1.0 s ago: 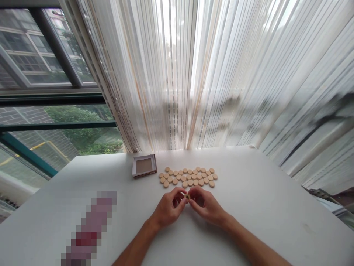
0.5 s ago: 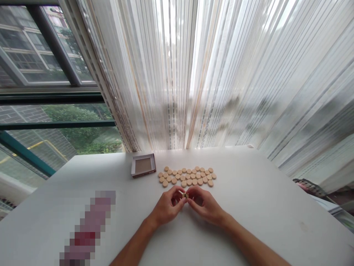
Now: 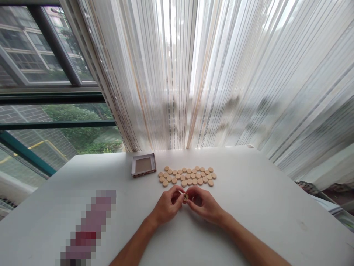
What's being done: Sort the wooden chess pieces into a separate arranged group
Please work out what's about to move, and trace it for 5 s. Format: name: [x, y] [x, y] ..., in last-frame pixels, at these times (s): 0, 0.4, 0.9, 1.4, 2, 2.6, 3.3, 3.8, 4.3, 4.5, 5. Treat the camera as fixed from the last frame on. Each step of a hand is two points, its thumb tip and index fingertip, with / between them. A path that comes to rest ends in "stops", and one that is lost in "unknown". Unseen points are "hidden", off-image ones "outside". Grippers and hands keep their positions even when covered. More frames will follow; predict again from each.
left hand: [185, 195]/[185, 195] [186, 200]/[186, 194] [187, 204]/[188, 198] [187, 202]/[187, 195] [187, 197]/[185, 196] [185, 196]/[186, 196] [186, 204]/[187, 197] [186, 205]/[186, 197] [186, 200]/[186, 196] [186, 197]/[185, 197] [185, 201]/[186, 196]

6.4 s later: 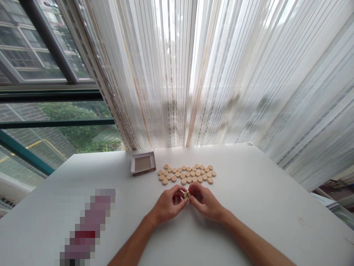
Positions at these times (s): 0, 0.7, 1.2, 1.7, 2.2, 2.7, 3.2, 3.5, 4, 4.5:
round wooden chess piece with dark character: [187, 195] [190, 192] [192, 193] [194, 193] [210, 192] [225, 192] [223, 192] [223, 192] [221, 188] [221, 187]
left hand: [188, 201]/[187, 193] [185, 193]/[186, 188] [171, 185]/[175, 182] [166, 182]/[168, 180] [176, 189]/[179, 187] stops
right hand: [189, 196]/[190, 195] [191, 194]/[186, 193] [191, 194]/[189, 197] [193, 194]/[192, 194] [221, 194]/[220, 195] [222, 187]/[224, 191] [214, 172]/[213, 175] [219, 193]/[221, 186] [223, 189]/[221, 187] [222, 189]/[221, 185]

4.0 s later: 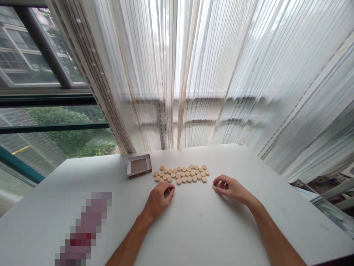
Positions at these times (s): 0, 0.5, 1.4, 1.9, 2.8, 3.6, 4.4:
round wooden chess piece with dark character: [215, 186] [214, 185] [215, 186] [214, 187] [209, 194] stops
left hand: [173, 189]/[176, 189] [173, 189]/[175, 190] [173, 189]/[176, 190] [173, 189]/[175, 190] [173, 190]/[176, 190] [179, 192]/[179, 190] [180, 197]/[180, 188]
right hand: [216, 187]/[214, 186] [215, 187]/[214, 184] [214, 175]/[213, 174] [217, 185]/[215, 185] [216, 185]/[212, 182] [182, 192]/[179, 189] [182, 190]/[179, 188]

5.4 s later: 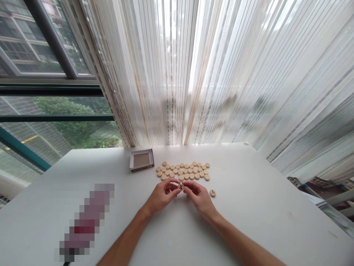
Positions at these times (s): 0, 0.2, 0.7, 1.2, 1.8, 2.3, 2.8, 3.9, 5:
round wooden chess piece with dark character: [181, 187] [181, 186] [181, 188] [181, 188] [181, 188] [182, 189] [181, 188] [209, 182] [205, 193]
left hand: [181, 190]/[180, 185] [181, 189]/[181, 184] [180, 188]/[182, 184] [182, 191]/[182, 185] [180, 188]/[181, 186] [181, 188]/[181, 187] [180, 187]/[181, 185] [180, 191]/[182, 191] [182, 191]/[182, 192]
right hand: [184, 187]/[181, 183] [184, 188]/[181, 183] [183, 189]/[181, 184] [183, 190]/[181, 185] [183, 189]/[181, 186] [183, 189]/[181, 185] [183, 191]/[182, 188] [210, 180]/[205, 178] [204, 190]/[203, 188]

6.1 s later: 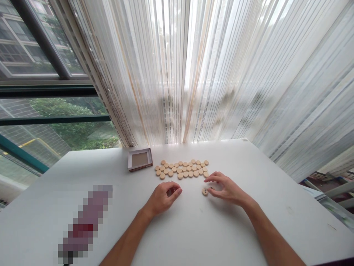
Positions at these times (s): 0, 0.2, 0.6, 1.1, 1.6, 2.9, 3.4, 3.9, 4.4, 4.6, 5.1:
left hand: [181, 190]/[181, 193] [181, 190]/[181, 192] [181, 191]/[181, 193] [181, 190]/[181, 193] [179, 190]/[181, 192] [183, 189]/[182, 185] [183, 189]/[183, 187] [184, 191]/[183, 185] [185, 192]/[184, 186] [184, 191]/[183, 188] [182, 185]/[181, 186]
right hand: [209, 191]/[205, 185] [208, 196]/[205, 188] [206, 194]/[204, 190] [211, 176]/[207, 176] [208, 177]/[210, 179] [185, 192]/[181, 189] [185, 191]/[182, 189] [186, 190]/[184, 187] [186, 191]/[183, 186] [185, 193]/[181, 188] [196, 181]/[192, 159]

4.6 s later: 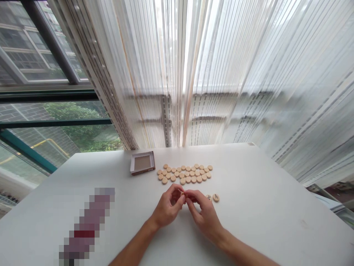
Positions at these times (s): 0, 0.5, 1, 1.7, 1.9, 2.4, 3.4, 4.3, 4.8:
left hand: [187, 196]/[186, 193] [184, 191]/[183, 191] [184, 190]/[184, 191] [182, 189]/[184, 186] [184, 190]/[185, 188] [183, 187]/[183, 187] [187, 194]/[184, 191] [188, 198]/[187, 193] [185, 196]/[183, 193]
right hand: [188, 199]/[184, 194] [199, 187]/[196, 162] [188, 185]/[183, 164] [201, 162]/[197, 157] [199, 172]/[194, 169] [185, 195]/[182, 186] [186, 199]/[180, 192] [186, 190]/[186, 192] [183, 196]/[182, 190]

